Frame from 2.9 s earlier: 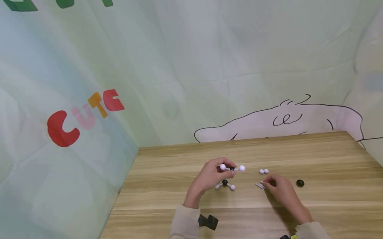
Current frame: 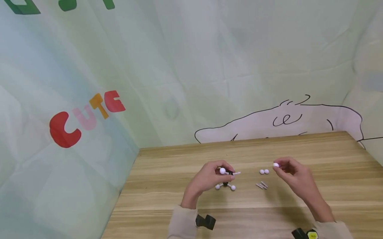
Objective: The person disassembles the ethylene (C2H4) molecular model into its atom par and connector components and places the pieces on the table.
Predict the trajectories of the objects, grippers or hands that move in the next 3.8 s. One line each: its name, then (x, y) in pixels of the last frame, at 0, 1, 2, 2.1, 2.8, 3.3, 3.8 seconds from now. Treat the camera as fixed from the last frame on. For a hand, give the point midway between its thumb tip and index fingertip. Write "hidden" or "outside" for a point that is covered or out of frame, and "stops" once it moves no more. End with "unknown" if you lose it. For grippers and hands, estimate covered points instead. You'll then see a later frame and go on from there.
black atom ball: (230, 173) (233, 175) (234, 177) (235, 176) (237, 180) (238, 182) (237, 184)
white atom ball: (276, 165) (271, 171) hidden hidden (270, 171) stops
white atom ball: (223, 171) (226, 172) (228, 169) (229, 168) (231, 174) stops
short white connector stick: (237, 173) (240, 176) (240, 179) (241, 179) (242, 183) (242, 186) (242, 187)
short white connector stick: (227, 173) (230, 175) (231, 173) (232, 173) (234, 179) stops
left hand: (226, 174) (228, 176) (228, 177) (229, 177) (231, 182) (231, 183) (230, 185)
right hand: (266, 164) (262, 170) (259, 164) (252, 164) (235, 182) (237, 186) (237, 188)

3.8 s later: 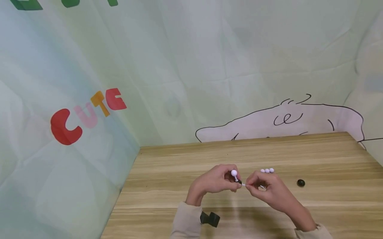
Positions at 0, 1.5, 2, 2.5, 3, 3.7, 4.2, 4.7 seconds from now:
black atom ball: (239, 182) (232, 176) (220, 171) (224, 174) (228, 175) (231, 175) stops
white atom ball: (234, 173) (228, 169) (216, 163) (221, 167) (224, 168) (235, 166) (246, 175) (246, 179)
short white connector stick: (244, 185) (254, 182) (273, 179) (267, 180) (267, 183) stops
short white connector stick: (236, 179) (230, 174) (218, 169) (222, 172) (226, 173) (233, 171) (241, 176) (240, 179)
left hand: (232, 183) (224, 178) (213, 172) (219, 176) (221, 177) (226, 174) (231, 177) (231, 179)
right hand: (239, 186) (251, 182) (266, 179) (260, 181) (259, 182) (261, 174) (242, 170) (237, 179)

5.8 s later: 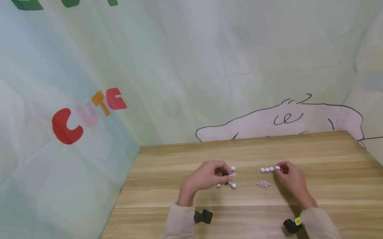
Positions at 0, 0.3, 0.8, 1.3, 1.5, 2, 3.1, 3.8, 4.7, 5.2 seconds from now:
black atom ball: (225, 175) (226, 176) (226, 176) (227, 176) (227, 176) (236, 177) (238, 183) (238, 185) (210, 172) (215, 176)
short white connector stick: (232, 175) (233, 176) (233, 177) (234, 177) (235, 177) (244, 177) (245, 185) (244, 188) (275, 177) (268, 186)
left hand: (224, 177) (225, 177) (225, 178) (226, 179) (226, 178) (232, 179) (233, 185) (231, 188) (208, 175) (212, 178)
right hand: (268, 167) (268, 168) (267, 168) (267, 168) (268, 168) (247, 167) (241, 186) (241, 190) (266, 180) (260, 185)

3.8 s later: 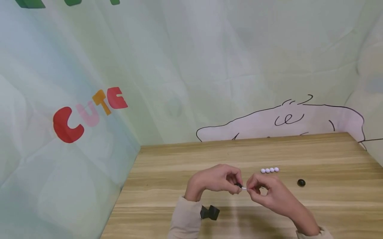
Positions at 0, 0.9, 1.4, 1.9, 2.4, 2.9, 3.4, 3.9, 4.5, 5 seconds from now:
black atom ball: (238, 185) (210, 172) (216, 176) (219, 178) (221, 179) (232, 179) (249, 175) (266, 176) (290, 184) (292, 188)
short white connector stick: (245, 189) (275, 177) (268, 187) (262, 189) stops
left hand: (232, 188) (208, 176) (212, 178) (214, 181) (217, 181) (228, 181) (243, 176) (260, 176) (284, 184) (286, 188)
right hand: (242, 191) (267, 180) (261, 185) (254, 189) (255, 189) (258, 185) (285, 175) (303, 174) stops

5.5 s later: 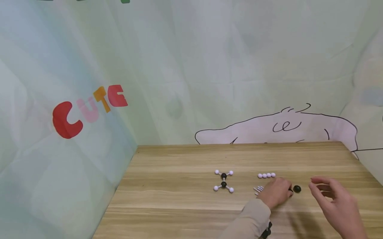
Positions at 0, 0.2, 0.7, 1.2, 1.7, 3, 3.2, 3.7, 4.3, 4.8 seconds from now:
ethylene ball-and-stick model: (224, 180) (224, 180) (224, 180) (224, 180) (227, 179) (237, 186) (239, 192) (238, 195) (215, 182) (215, 180)
white atom ball: (231, 173) (231, 173) (231, 173) (231, 173) (231, 172) (248, 179) (253, 185) (254, 191) (270, 185) (256, 170)
short white connector stick: (227, 174) (227, 174) (227, 174) (228, 174) (228, 174) (243, 180) (247, 185) (248, 191) (223, 177) (222, 175)
left hand: (282, 191) (281, 191) (284, 188) (243, 169) (219, 173) (233, 183) (238, 189) (241, 191) (217, 178) (214, 175)
right hand: (300, 180) (299, 180) (298, 179) (297, 180) (293, 179) (271, 180) (258, 183) (243, 190) (256, 184) (246, 169)

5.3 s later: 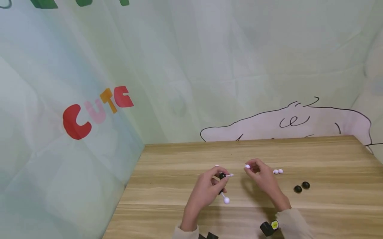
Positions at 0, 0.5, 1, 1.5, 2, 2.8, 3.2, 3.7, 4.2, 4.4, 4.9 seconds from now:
ethylene ball-and-stick model: (222, 183) (223, 185) (223, 186) (223, 186) (223, 185) (225, 188) (226, 189) (227, 189) (221, 185) (199, 180) (207, 179)
white atom ball: (248, 167) (239, 169) (235, 170) stops
short white connector stick: (230, 175) (230, 177) (230, 179) (230, 179) (230, 178) (232, 181) (234, 183) (236, 183) (240, 179) (263, 169) (266, 168)
left hand: (222, 176) (222, 178) (222, 179) (220, 178) (220, 178) (223, 181) (224, 183) (226, 182) (216, 178) (199, 173) (205, 171)
right hand: (238, 166) (231, 168) (226, 170) (225, 170) (226, 167) (225, 180) (229, 182) (231, 182) (237, 178) (255, 170) (260, 170)

